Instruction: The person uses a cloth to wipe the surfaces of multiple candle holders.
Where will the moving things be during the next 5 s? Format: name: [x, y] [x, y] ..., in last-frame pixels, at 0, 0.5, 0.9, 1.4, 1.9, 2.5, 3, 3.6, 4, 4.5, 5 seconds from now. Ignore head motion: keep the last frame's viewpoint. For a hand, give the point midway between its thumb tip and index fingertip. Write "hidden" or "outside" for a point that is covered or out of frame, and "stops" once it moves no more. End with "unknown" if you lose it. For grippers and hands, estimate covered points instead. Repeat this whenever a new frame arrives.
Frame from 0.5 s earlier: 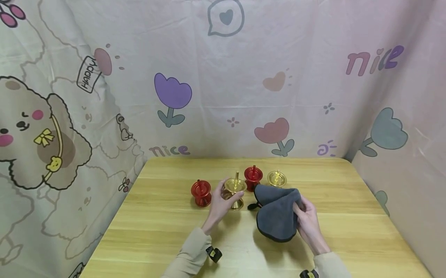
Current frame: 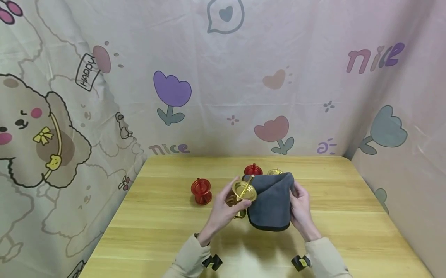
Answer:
gold candle holder: [242, 196] [245, 198] [246, 204] [251, 207] [247, 208] [245, 208] [247, 210] [245, 209] [247, 210] [246, 206] [242, 207]
dark grey cloth: [270, 201] [264, 213] [263, 221] [268, 220] [267, 221] [267, 225] [267, 224] [265, 223] [267, 225] [265, 222] [258, 222]
left hand: [241, 189] [248, 193] [251, 200] [255, 200] [253, 201] [252, 202] [253, 203] [251, 202] [253, 203] [249, 201] [245, 201]
right hand: [279, 183] [259, 192] [254, 200] [262, 196] [259, 197] [255, 198] [257, 195] [257, 196] [258, 195] [259, 204] [254, 217]

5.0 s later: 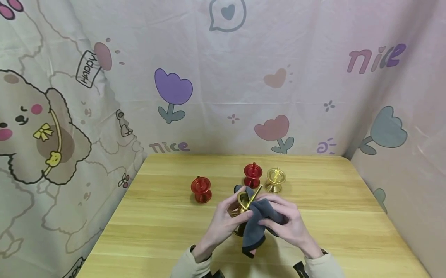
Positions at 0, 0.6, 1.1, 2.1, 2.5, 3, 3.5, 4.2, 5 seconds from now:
gold candle holder: [242, 205] [245, 210] [247, 208] [252, 207] [251, 211] stops
dark grey cloth: [259, 220] [263, 214] [264, 213] stops
right hand: [255, 216] [260, 208] [261, 206] stops

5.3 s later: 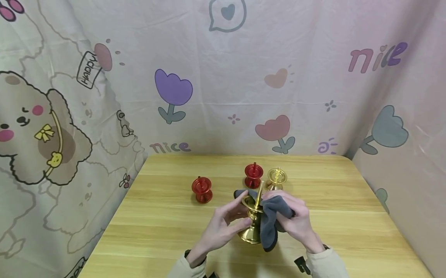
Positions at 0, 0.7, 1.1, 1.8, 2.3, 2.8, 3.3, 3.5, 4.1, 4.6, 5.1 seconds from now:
gold candle holder: [254, 216] [253, 217] [249, 216] [251, 220] [251, 221] [254, 213] [252, 209] [250, 204] stops
left hand: [246, 207] [245, 207] [245, 207] [246, 208] [246, 209] [245, 216] [245, 211] [242, 207] stops

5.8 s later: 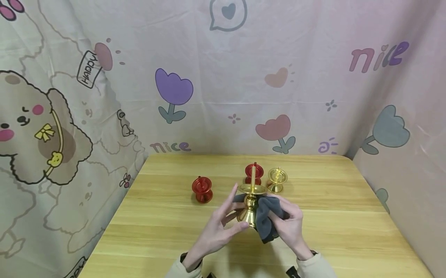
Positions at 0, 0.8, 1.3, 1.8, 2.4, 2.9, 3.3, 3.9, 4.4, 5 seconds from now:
right hand: [261, 208] [260, 209] [262, 206] [261, 207] [260, 209] [259, 210] [261, 209] [262, 211] [256, 219] [255, 220]

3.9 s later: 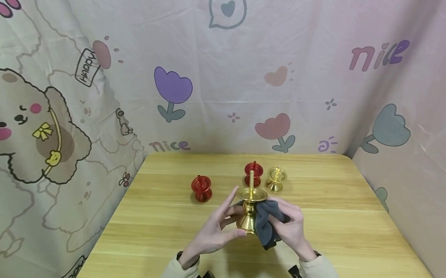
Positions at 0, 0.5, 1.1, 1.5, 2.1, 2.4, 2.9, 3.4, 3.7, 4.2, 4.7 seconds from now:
gold candle holder: [249, 207] [245, 202] [245, 200] stops
left hand: [238, 210] [235, 205] [235, 204] [235, 204] [234, 203] [236, 204] [241, 208] [234, 203] [236, 202] [233, 201] [237, 202]
right hand: [261, 210] [255, 218] [254, 219] [253, 218] [254, 216] [252, 219] [254, 215] [256, 214] [253, 217] [255, 211] [253, 212]

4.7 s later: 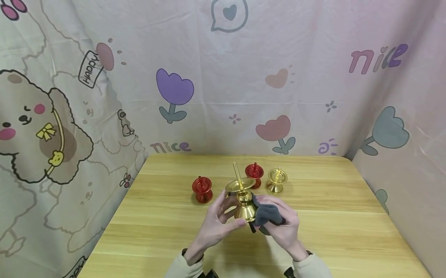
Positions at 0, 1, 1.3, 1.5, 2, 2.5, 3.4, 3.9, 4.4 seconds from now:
gold candle holder: [244, 198] [242, 198] [244, 197] [241, 198] [242, 200] [238, 192] [230, 175] stops
left hand: [238, 203] [236, 202] [236, 203] [238, 205] [238, 206] [230, 196] [226, 179] [226, 180] [223, 193]
right hand: [254, 212] [252, 216] [255, 212] [253, 215] [254, 212] [258, 205] [273, 203] [273, 203] [278, 197]

